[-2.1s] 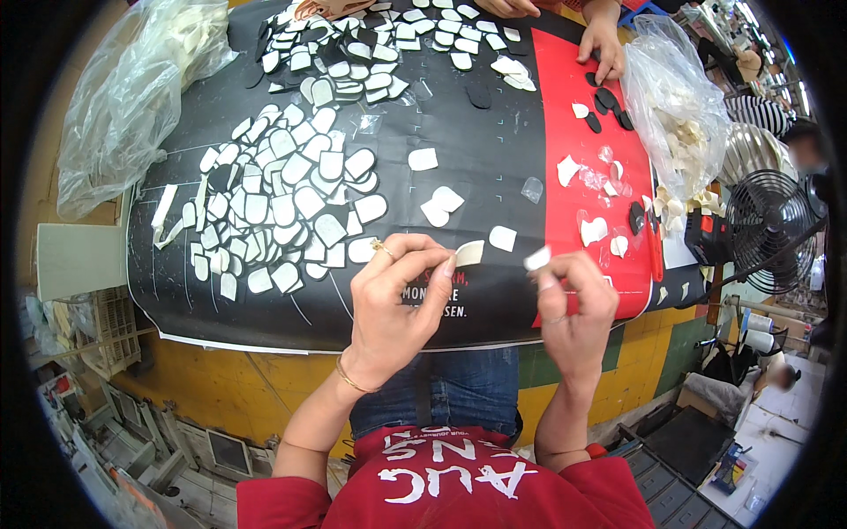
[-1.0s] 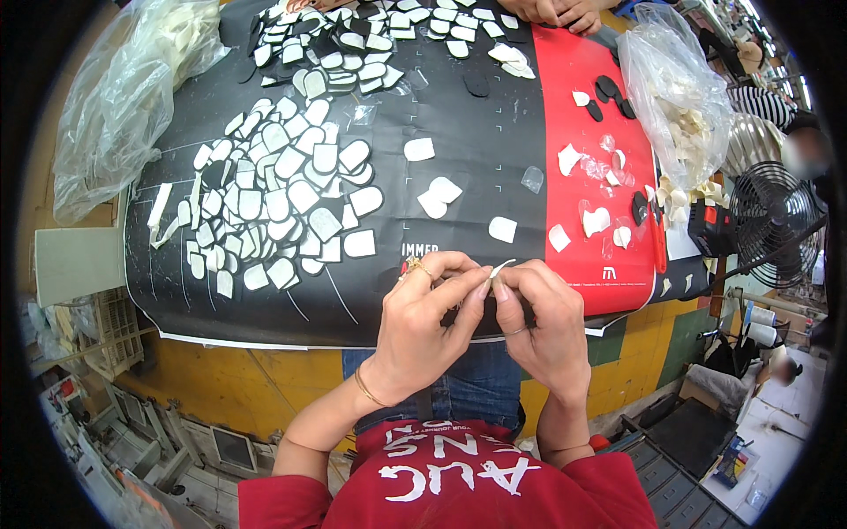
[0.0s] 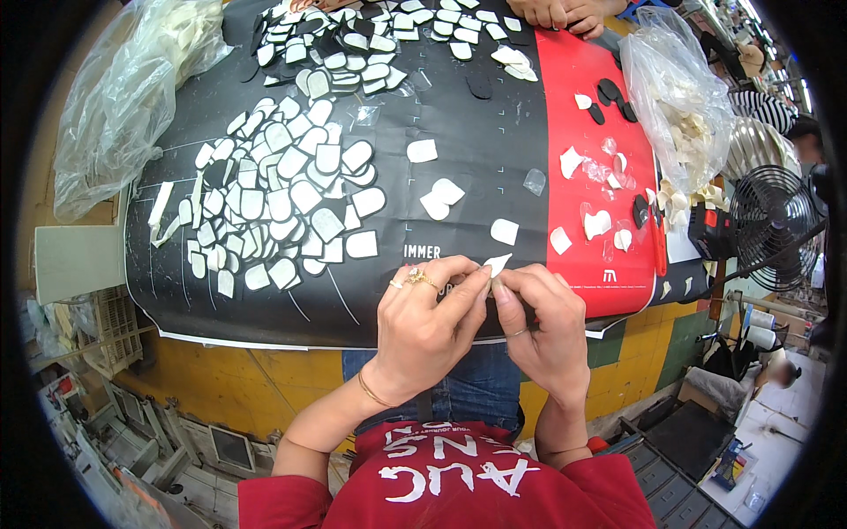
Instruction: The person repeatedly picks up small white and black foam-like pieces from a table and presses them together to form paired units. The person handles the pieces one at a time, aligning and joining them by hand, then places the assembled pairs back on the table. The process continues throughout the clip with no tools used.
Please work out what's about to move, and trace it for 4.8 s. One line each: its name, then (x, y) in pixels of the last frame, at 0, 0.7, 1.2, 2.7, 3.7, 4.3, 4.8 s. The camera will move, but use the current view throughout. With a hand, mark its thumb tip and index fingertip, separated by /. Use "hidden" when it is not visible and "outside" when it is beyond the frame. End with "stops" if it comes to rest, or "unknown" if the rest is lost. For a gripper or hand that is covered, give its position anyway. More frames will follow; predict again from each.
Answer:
white rounded foam piece: (498, 264) (497, 268) (459, 243) (530, 253) (510, 255) (536, 249) (484, 269)
left hand: (475, 292)/(484, 269) (476, 286)/(481, 271) (432, 255)/(432, 246) (595, 108)/(591, 99) (465, 250)/(472, 234) (451, 305)/(463, 284) (453, 307)/(461, 282)
right hand: (496, 290)/(499, 280) (496, 288)/(498, 280) (552, 244)/(558, 238) (541, 263)/(532, 248) (517, 259)/(510, 250) (551, 250)/(547, 235) (493, 266)/(494, 258)

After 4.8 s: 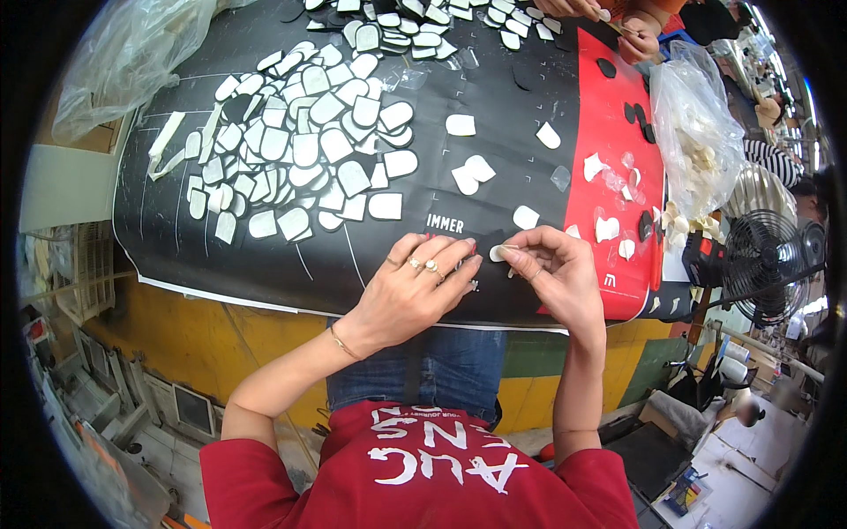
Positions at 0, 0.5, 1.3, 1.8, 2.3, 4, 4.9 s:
white rounded foam piece: (500, 253) (491, 252) (488, 250) (489, 249) (480, 247) (419, 199) (419, 199)
white rounded foam piece: (548, 135) (548, 135) (548, 135) (548, 135) (548, 135) (500, 290) (511, 277)
left hand: (458, 286)/(473, 262) (462, 287)/(471, 258) (462, 285)/(474, 255) (461, 284)/(473, 255) (450, 281)/(472, 255) (485, 281)/(486, 271) (485, 291)/(494, 274)
right hand: (506, 252)/(507, 245) (494, 248)/(499, 248) (491, 249)/(500, 247) (498, 242)/(512, 245) (495, 231)/(519, 230) (514, 303)/(495, 289) (508, 296)/(513, 285)

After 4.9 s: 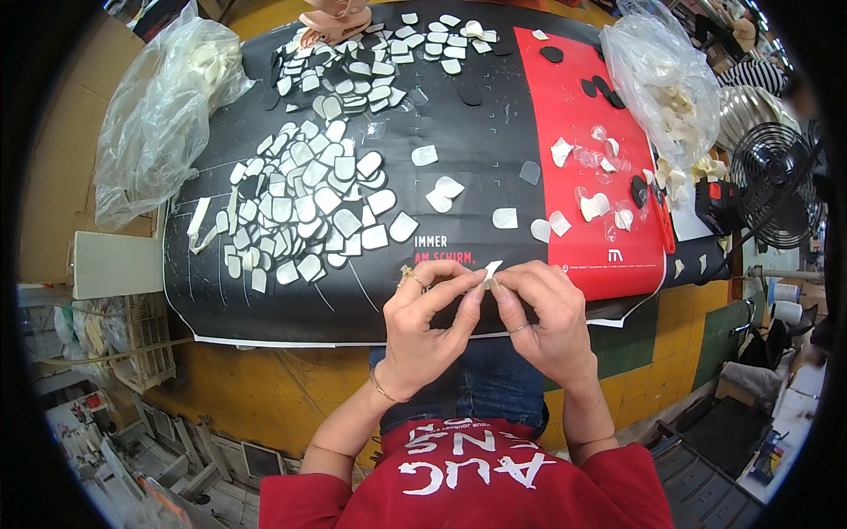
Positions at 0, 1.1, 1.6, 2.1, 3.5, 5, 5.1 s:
white rounded foam piece: (490, 272) (542, 231) (552, 271) (489, 270) (466, 268) (414, 242) (414, 242)
black rounded foam piece: (470, 94) hidden hidden (472, 266) hidden hidden hidden
left hand: (474, 291)/(477, 274) (476, 133)/(473, 114) (476, 244)/(494, 230) (443, 300)/(457, 285) (449, 301)/(459, 280) (401, 282)/(392, 249) (400, 279)/(389, 246)
right hand: (496, 291)/(498, 280) (546, 248)/(546, 236) (555, 273)/(551, 264) (495, 270)/(500, 266) (479, 267)/(487, 263) (575, 150)/(581, 144) (591, 113)/(596, 99)

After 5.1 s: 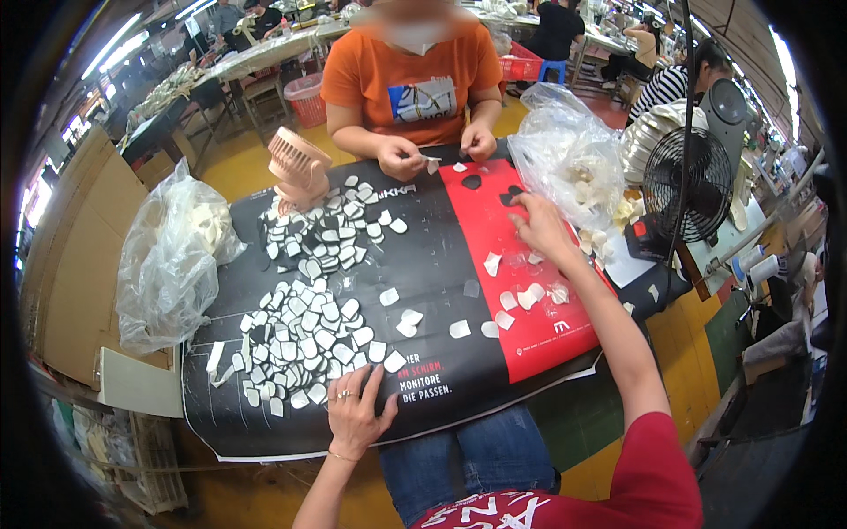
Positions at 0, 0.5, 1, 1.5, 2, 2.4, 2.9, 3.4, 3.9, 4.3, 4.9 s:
bunch of black foam pieces: (512, 196) (524, 202) (501, 211) (476, 220) (435, 371) (444, 353) (427, 347) hidden hidden hidden hidden
left hand: (392, 395)/(377, 370) (389, 396)/(377, 376) (390, 395)/(378, 376) (393, 394)/(379, 376) (418, 366)/(436, 344) (430, 336)/(450, 321) (410, 323)/(425, 307) (464, 373)/(469, 340) (479, 384)/(473, 349) (465, 395)/(455, 371) (459, 383)/(455, 362)
right hand: (514, 218)/(516, 205) (501, 216)/(489, 198) (493, 211)/(504, 187) (476, 223)/(475, 212) (439, 375)/(429, 349) (457, 334)/(453, 322) (451, 268)/(453, 247) (478, 367)/(475, 348) (503, 358)/(508, 353) (498, 366)/(502, 356) (502, 341)/(507, 319)

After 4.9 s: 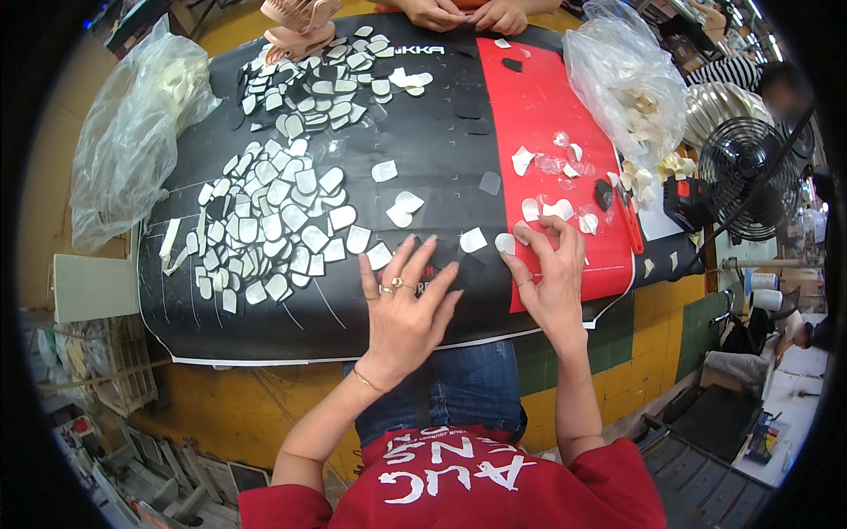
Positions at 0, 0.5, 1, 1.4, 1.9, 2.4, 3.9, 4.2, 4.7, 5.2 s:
white rounded foam piece: (506, 243) (489, 303) (487, 320) (497, 339) (474, 273) (469, 272) (475, 298) (448, 282) hidden hidden
white rounded foam piece: (472, 239) (472, 239) (472, 239) (472, 239) (472, 239) (472, 239) (487, 229) (488, 233) (451, 287) (453, 290)
left hand: (450, 295)/(451, 270) (478, 320)/(476, 297) (467, 330)/(476, 318) (461, 327)/(469, 308) (465, 313)/(467, 287) (465, 313)/(464, 290) (469, 317)/(469, 301) (441, 299)/(441, 289) (429, 309)/(429, 280) (443, 300)/(451, 288)
right hand: (511, 256)/(524, 232) (502, 308)/(507, 302) (488, 337)/(493, 305) (510, 351)/(508, 346) (488, 271)/(490, 265) (479, 267)/(484, 262) (497, 238)/(513, 229) (495, 234)/(510, 224) (475, 292)/(477, 290) (469, 300)/(467, 286)

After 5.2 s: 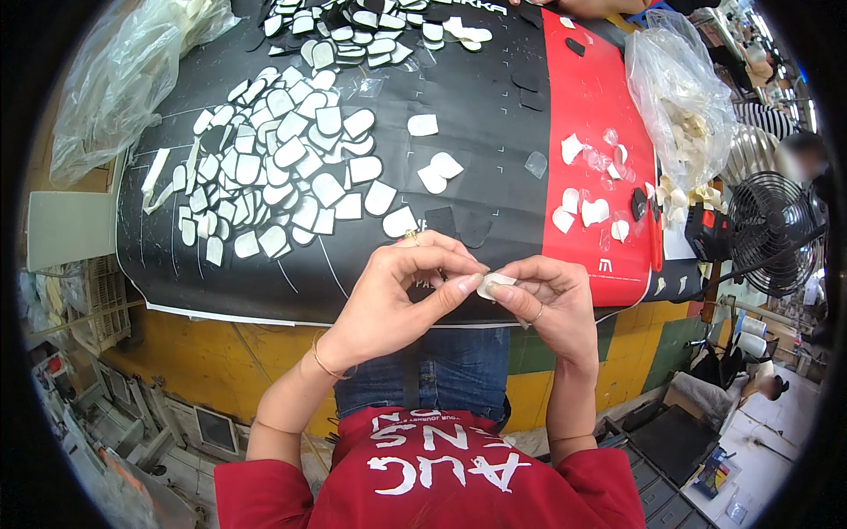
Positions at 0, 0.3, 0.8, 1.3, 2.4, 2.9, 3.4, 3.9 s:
white rounded foam piece: (495, 284) (498, 278) (507, 296) (525, 247) (491, 248) (491, 247) (491, 245) (481, 248)
left hand: (467, 285)/(478, 273) (472, 280)/(479, 272) (474, 319)/(483, 304) (481, 253)/(478, 241) (451, 277)/(470, 253) (460, 275)/(467, 252) (458, 280)/(471, 251) (454, 284)/(464, 258)
right hand: (495, 290)/(493, 272) (508, 288)/(496, 272) (514, 294)/(502, 276) (537, 248)/(536, 234) (503, 247)/(502, 245) (499, 245)/(503, 242) (493, 266)/(507, 237) (475, 285)/(487, 256)

